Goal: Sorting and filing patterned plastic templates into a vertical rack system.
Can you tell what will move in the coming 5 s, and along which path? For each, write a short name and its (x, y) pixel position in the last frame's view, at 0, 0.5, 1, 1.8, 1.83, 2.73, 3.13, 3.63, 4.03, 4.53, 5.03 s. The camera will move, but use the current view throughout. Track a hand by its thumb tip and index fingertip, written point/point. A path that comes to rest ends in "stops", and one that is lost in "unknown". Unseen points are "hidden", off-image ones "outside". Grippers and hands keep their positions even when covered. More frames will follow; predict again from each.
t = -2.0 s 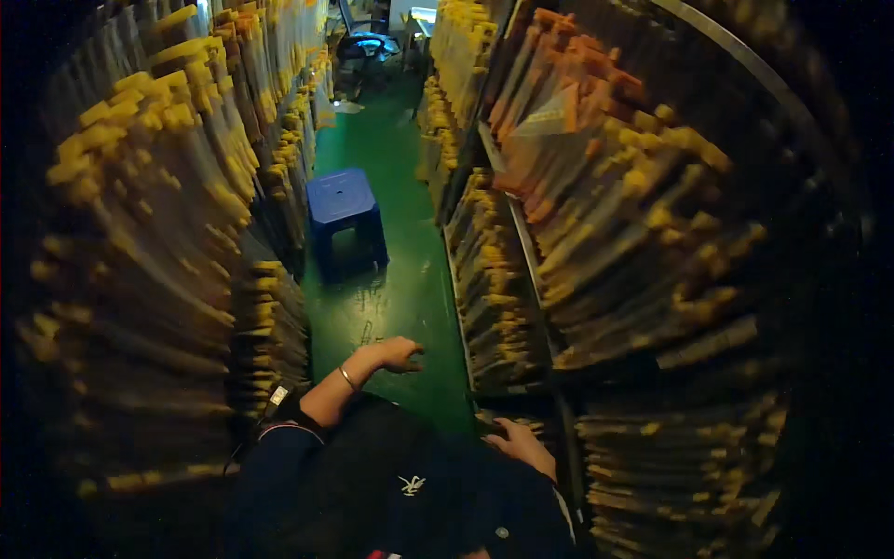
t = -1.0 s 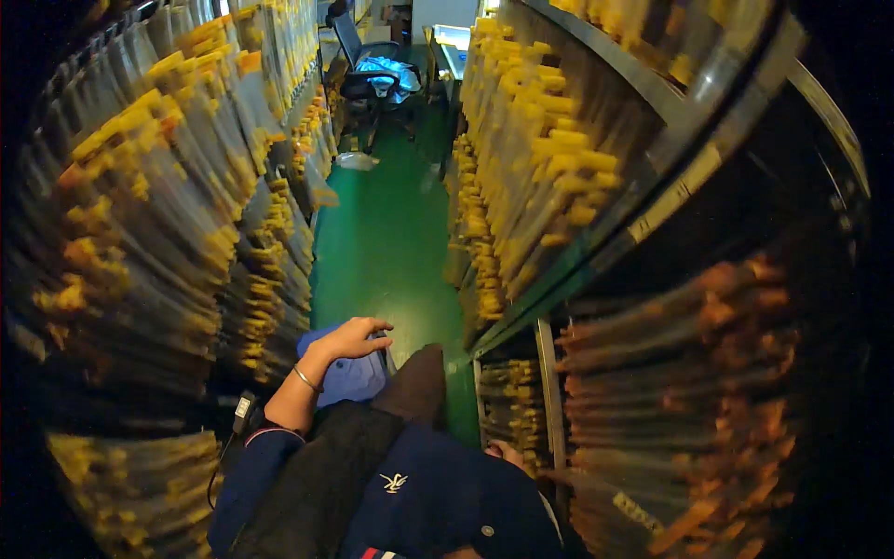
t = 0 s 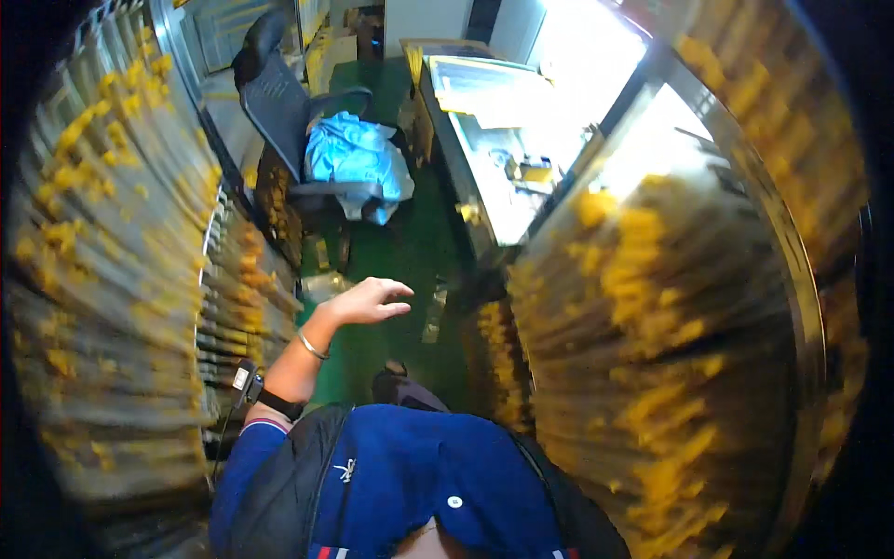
yellow-edged patterned plastic template labeled 30081: hidden hidden (482, 41) (482, 41) (482, 41) (482, 41) (488, 21) (493, 74) (489, 70) (489, 28) (478, 47)
stack of yellow-edged plastic templates: (489, 92) (489, 92) (489, 92) (495, 63) (495, 63) (494, 80) (527, 112) (527, 112) (527, 112) (527, 112) (517, 107)
left hand: (410, 310)/(412, 295) (424, 135)/(426, 134) (445, 109)/(449, 102) (469, 53)/(468, 53) (468, 54)/(467, 54) (455, 108)/(451, 106) (473, 51)/(474, 51) (490, 142)/(488, 141) (490, 141)/(495, 132) (490, 60)/(491, 61) (480, 99)/(487, 102)

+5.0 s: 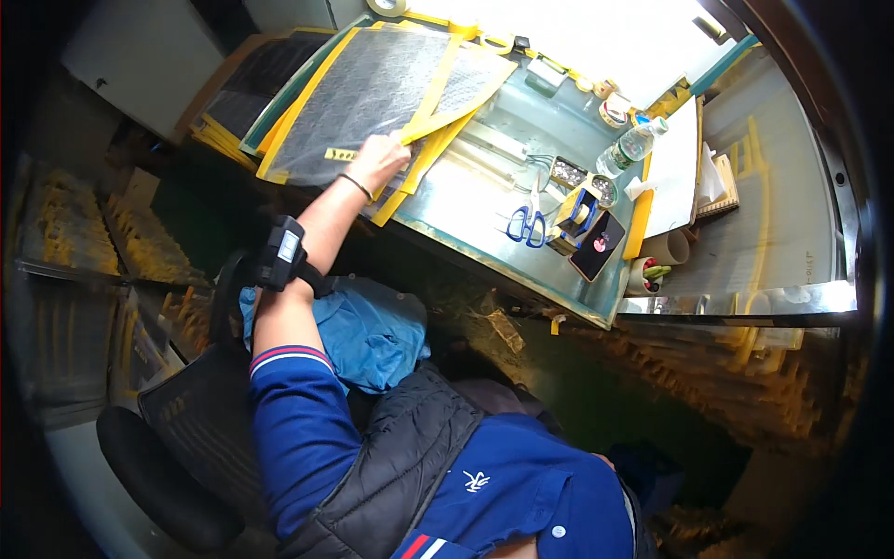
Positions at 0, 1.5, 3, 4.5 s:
yellow-edged patterned plastic template labeled 30081: (360, 105) (360, 93) (419, 315) (526, 493)
stack of yellow-edged plastic templates: (447, 112) (431, 99) (485, 200) hidden
left hand: (399, 151)/(410, 144) (336, 137)/(349, 136) (380, 384)/(376, 372) (664, 526)/(657, 526)
right hand: (585, 465)/(589, 458) (583, 462)/(588, 455) (512, 312)/(507, 295) (535, 499)/(531, 489)

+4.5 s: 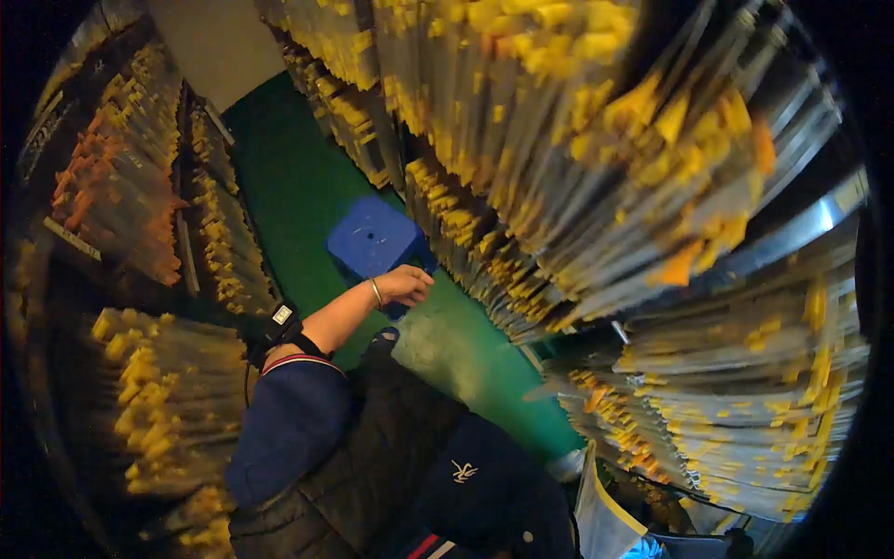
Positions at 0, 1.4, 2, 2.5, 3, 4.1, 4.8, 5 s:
yellow-edged patterned plastic template labeled 30081: (603, 520) (376, 278) (369, 250) (388, 269) stops
stack of yellow-edged plastic templates: hidden (354, 348) (342, 305) (361, 333) (369, 322) (349, 305) stops
left hand: (428, 289)/(432, 283) (354, 164)/(354, 170) (380, 203)/(382, 209) (389, 227)/(395, 229) (403, 224)/(427, 223) (316, 153)/(323, 155) (348, 138)/(351, 136) (351, 130)/(356, 129)
right hand: (562, 430)/(557, 434) (333, 301)/(338, 314) (323, 265)/(325, 278) (336, 294)/(340, 306) (341, 279)/(348, 292) (340, 174)/(345, 177) (362, 119)/(362, 108) (368, 117)/(365, 108)

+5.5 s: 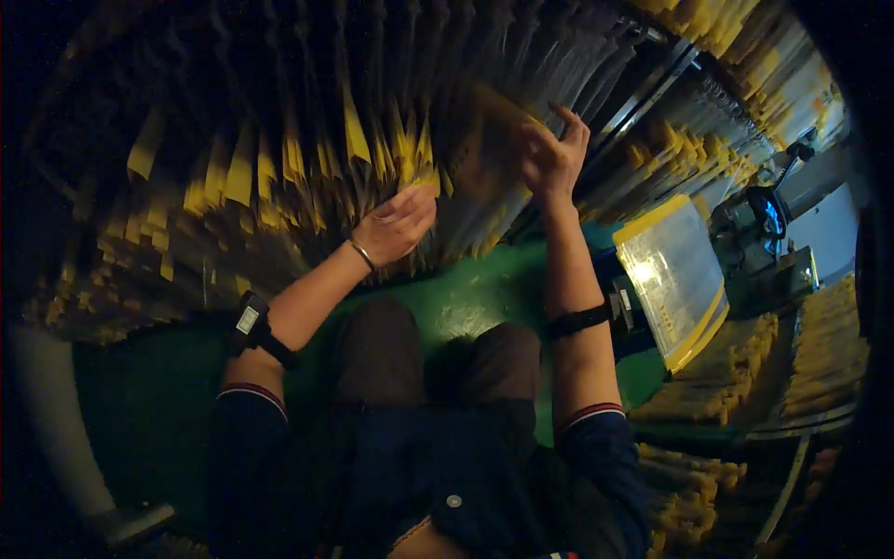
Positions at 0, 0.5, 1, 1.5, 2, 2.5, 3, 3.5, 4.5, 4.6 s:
left hand: (421, 223)/(432, 206) (417, 222)/(428, 205) (482, 231)/(493, 224) (454, 214)/(456, 203) (467, 206)/(479, 194) (481, 211)/(503, 195) (470, 210)/(487, 195) (470, 206)/(487, 194) (462, 207)/(477, 194) (462, 207)/(476, 196)
right hand: (524, 139)/(525, 125) (500, 148)/(522, 118) (513, 160)/(543, 120) (517, 172)/(547, 132) (532, 168)/(563, 137) (523, 185)/(534, 172) (542, 174)/(550, 171) (529, 183)/(541, 176) (531, 155)/(535, 154) (535, 153)/(538, 152)

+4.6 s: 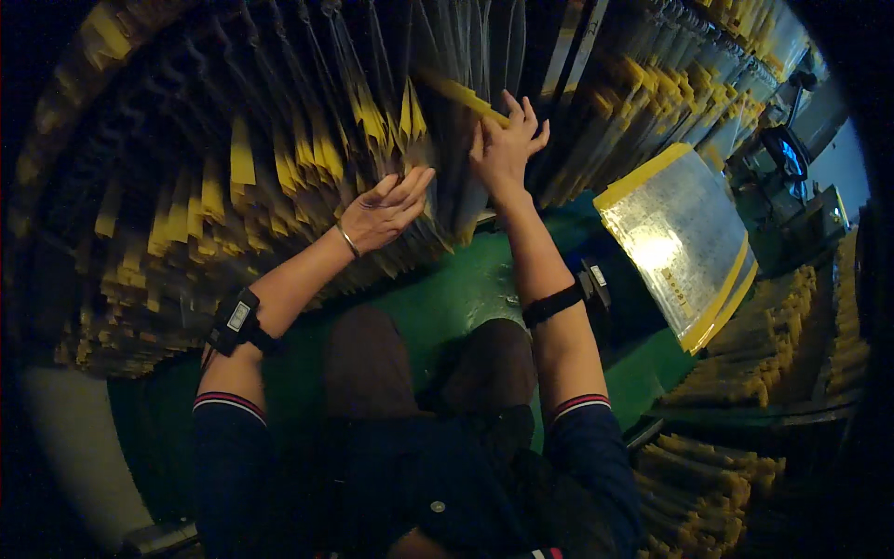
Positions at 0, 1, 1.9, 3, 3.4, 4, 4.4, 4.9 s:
yellow-edged patterned plastic template labeled 30081: (673, 240) (673, 240) (675, 232) (692, 302) (556, 363) (621, 355) (629, 303) (454, 168)
left hand: (404, 204)/(417, 189) (441, 200)/(435, 199) (432, 200)/(446, 187) (442, 235)/(442, 215) (437, 233)/(444, 212) (439, 221)/(440, 213) (433, 218)/(442, 202) (438, 235)/(443, 221)
right hand: (471, 128)/(476, 127) (470, 132)/(476, 128) (687, 327)/(688, 339) (749, 481)/(746, 461) (690, 443)/(712, 418) (702, 435)/(728, 421) (679, 385)/(691, 379) (454, 219)/(463, 205)

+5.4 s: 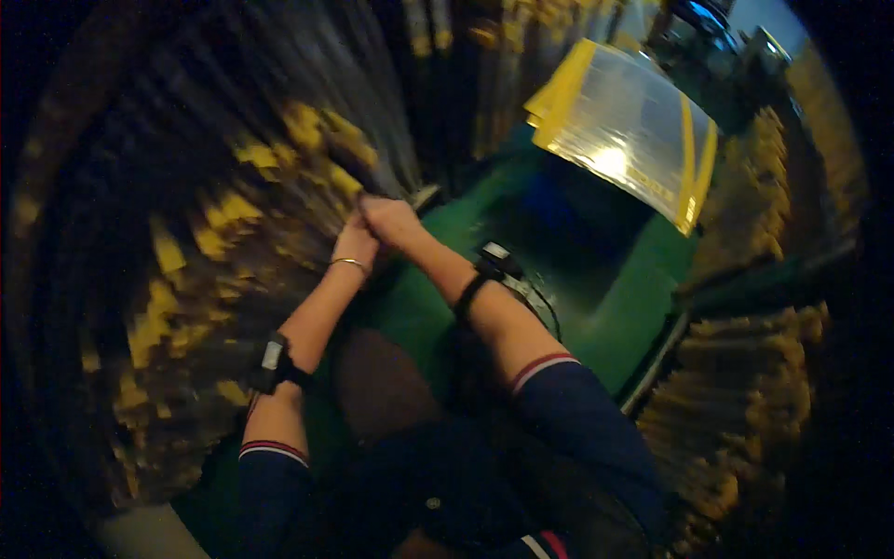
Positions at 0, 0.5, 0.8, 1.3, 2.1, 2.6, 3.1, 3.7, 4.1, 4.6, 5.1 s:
yellow-edged patterned plastic template labeled 30081: (356, 168) (379, 207) hidden hidden hidden hidden hidden hidden hidden hidden hidden
left hand: (369, 237)/(372, 222) (376, 237)/(379, 226) (401, 243)/(385, 228) (389, 207)/(379, 217) (382, 220)/(382, 218) (389, 209)/(391, 193) (379, 215)/(388, 187) (382, 210)/(376, 182) (380, 201)/(387, 174) stops
right hand: (372, 211)/(372, 205) (420, 248)/(403, 240) (491, 222)/(485, 210) (639, 219)/(642, 213) (683, 208)/(701, 217) (549, 159)/(556, 142) (408, 138)/(409, 135) (412, 132)/(414, 131) (411, 139)/(410, 135) stops

